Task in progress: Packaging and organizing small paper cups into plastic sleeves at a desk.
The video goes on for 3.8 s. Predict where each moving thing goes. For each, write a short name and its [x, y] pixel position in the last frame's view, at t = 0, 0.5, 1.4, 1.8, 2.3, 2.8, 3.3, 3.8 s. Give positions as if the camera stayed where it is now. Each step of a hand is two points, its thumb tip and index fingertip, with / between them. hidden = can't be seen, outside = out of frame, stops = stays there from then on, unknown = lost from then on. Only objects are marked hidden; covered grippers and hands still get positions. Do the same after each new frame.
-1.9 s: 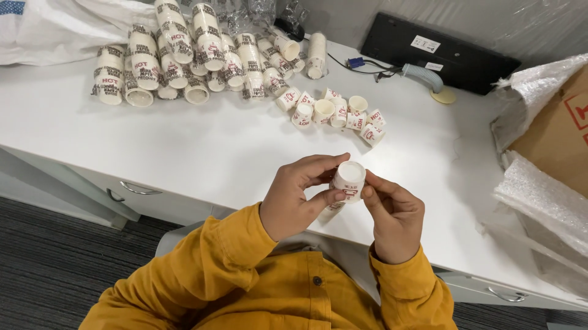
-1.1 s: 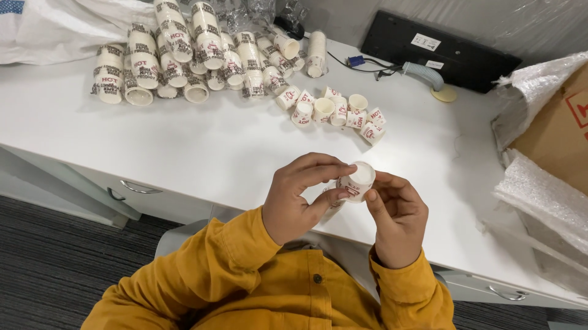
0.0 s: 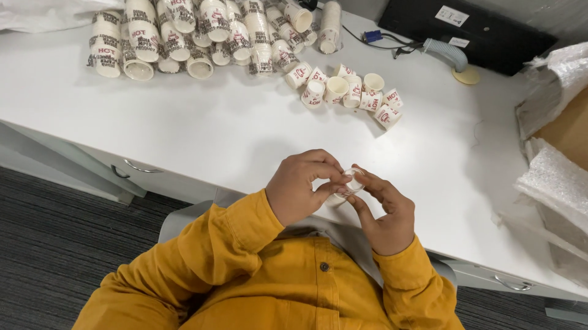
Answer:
white paper cup with red print: [313, 93] [313, 93] [324, 94] [355, 125] [369, 118] [407, 127] [387, 154] [375, 157]
white paper cup with red print: hidden hidden hidden hidden [347, 115] [325, 110] [317, 102] [317, 102]
left hand: [342, 188]/[347, 179] [321, 172]/[340, 163] [334, 114]/[320, 84] [348, 138]/[355, 91] [342, 123]/[338, 112] [312, 111]/[307, 102] [379, 181]/[386, 151] [361, 157]/[372, 134]
right hand: [352, 196]/[357, 173] [362, 203]/[373, 164] [347, 142]/[348, 117] [346, 137]/[352, 112] [370, 125]/[374, 110] [415, 136]/[419, 105] [393, 166]/[404, 134] [382, 169]/[397, 146]

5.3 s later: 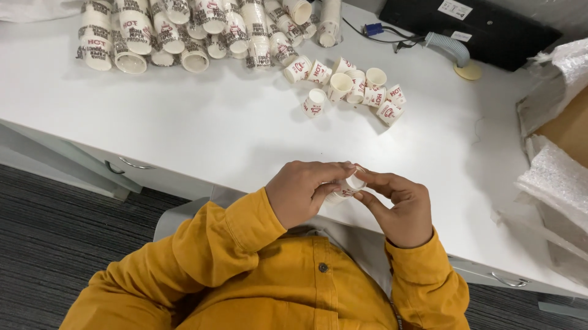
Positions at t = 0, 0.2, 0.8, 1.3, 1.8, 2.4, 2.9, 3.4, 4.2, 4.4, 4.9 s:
white paper cup with red print: [314, 103] [314, 103] [311, 102] [349, 138] [346, 159] [397, 149] [373, 166] [367, 174] [373, 167] [364, 166] [355, 174]
left hand: [335, 183]/[351, 171] [324, 184]/[348, 172] [317, 117]/[319, 84] [329, 125]/[335, 115] [310, 148]/[330, 125] [348, 195]/[352, 172] [361, 174]/[376, 157] [351, 174]/[373, 158] [355, 169]/[364, 152] [345, 172]/[357, 152] [337, 178]/[354, 158]
right hand: [357, 194]/[359, 174] [354, 198]/[356, 176] [364, 146]/[362, 123] [357, 144]/[355, 118] [361, 175]/[350, 144] [398, 168]/[408, 142] [391, 182]/[390, 164] [374, 212]/[389, 195] [373, 183]/[397, 168] [371, 178]/[385, 166] [360, 188]/[373, 165]

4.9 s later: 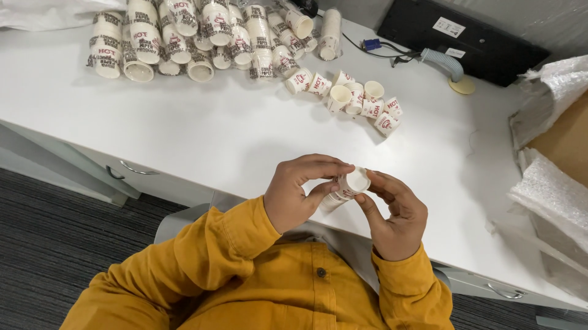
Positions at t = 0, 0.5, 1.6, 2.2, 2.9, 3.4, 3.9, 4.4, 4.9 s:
white paper cup with red print: [352, 183] [344, 185] [339, 179] [339, 179] [339, 179] [339, 179] hidden hidden hidden
white paper cup with red print: [338, 97] [338, 97] [333, 107] [336, 112] [386, 106] [368, 130] [361, 171] [362, 165] [354, 174]
left hand: [335, 187]/[351, 168] [326, 188]/[343, 172] [335, 121]/[337, 93] [336, 126]/[334, 99] [349, 127]/[346, 79] [370, 149]/[374, 117] [357, 176]/[376, 151] [357, 167]/[365, 142] [348, 174]/[360, 157]
right hand: [356, 198]/[369, 175] [344, 203]/[356, 178] [338, 119]/[337, 108] [340, 118]/[340, 115] [408, 110]/[397, 111] [436, 175]/[423, 137] [388, 185]/[400, 141] [365, 184]/[380, 154] [356, 189]/[368, 165]

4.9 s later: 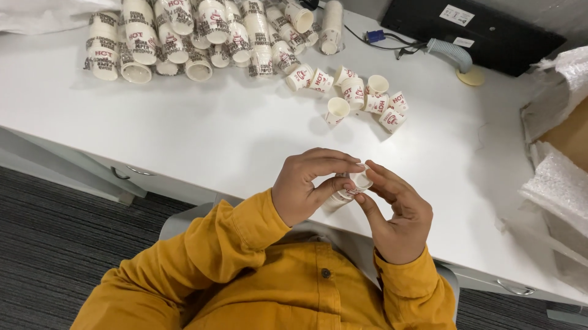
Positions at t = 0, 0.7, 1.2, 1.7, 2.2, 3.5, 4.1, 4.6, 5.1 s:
white paper cup with red print: [336, 111] [336, 111] [329, 116] [365, 144] [377, 174] [363, 176] [359, 181] [347, 182] [347, 175]
left hand: [350, 182]/[362, 165] [340, 192]/[349, 173] [329, 131]/[335, 115] [350, 160]/[363, 146] [367, 200]/[373, 194] [346, 181]/[349, 163] [341, 187]/[356, 171] [331, 185]/[346, 174] [325, 95]/[342, 73]
right hand: [358, 196]/[371, 172] [348, 209]/[356, 181] [365, 179]/[366, 148] [381, 178]/[388, 140] [388, 187]/[395, 158] [370, 191]/[381, 157] [363, 197]/[368, 178] [355, 202]/[355, 181] [342, 95]/[361, 73]

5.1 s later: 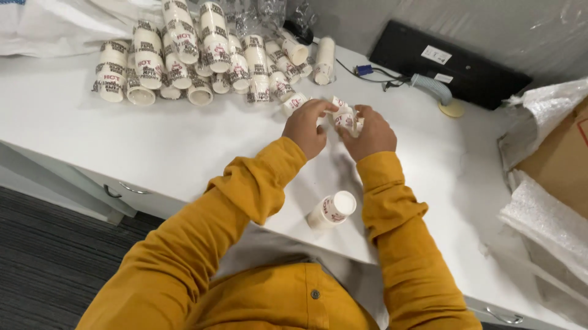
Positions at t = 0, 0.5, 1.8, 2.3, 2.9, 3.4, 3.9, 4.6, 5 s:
white paper cup with red print: [345, 120] [340, 137] [361, 177] [378, 207] [383, 221] [373, 226] [364, 209] [352, 207] [346, 208]
left hand: [322, 129]/[337, 110] [333, 149]/[338, 113] [353, 183]/[361, 153] [361, 212]/[365, 190] [359, 221]/[363, 205] [362, 228]/[374, 207] [359, 220]/[370, 192] [345, 210]/[355, 194] [334, 215]/[347, 203]
right hand: [338, 128]/[355, 109] [341, 146]/[348, 126] [376, 196]/[386, 194] [354, 217]/[371, 194] [369, 261]/[386, 209] [351, 243]/[371, 230] [369, 227]/[389, 215] [358, 221]/[365, 203] [353, 226]/[358, 208]

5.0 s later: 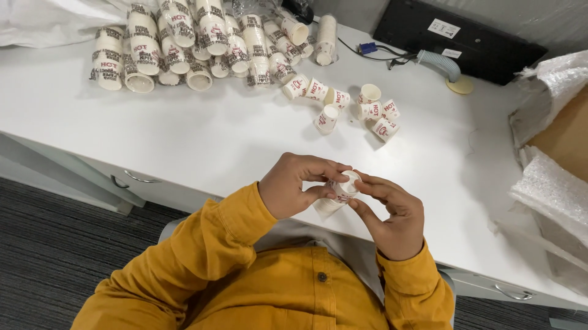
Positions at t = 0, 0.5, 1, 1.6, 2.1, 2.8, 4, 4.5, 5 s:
white paper cup with red print: [326, 118] [326, 118] [323, 120] [347, 108] [371, 157] [372, 176] [359, 177] [352, 181] [345, 184]
left hand: [331, 192]/[344, 180] [330, 193]/[345, 178] [319, 137]/[316, 105] [323, 139]/[317, 110] [362, 180]/[366, 137] [355, 186]/[373, 165] [346, 184]/[357, 164] [342, 187]/[352, 167] [330, 189]/[342, 175]
right hand: [351, 203]/[356, 184] [360, 200]/[365, 178] [336, 134]/[339, 110] [351, 113]/[354, 93] [387, 166]/[395, 130] [376, 185]/[390, 158] [371, 188]/[373, 160] [360, 195]/[363, 165] [347, 204]/[355, 167]

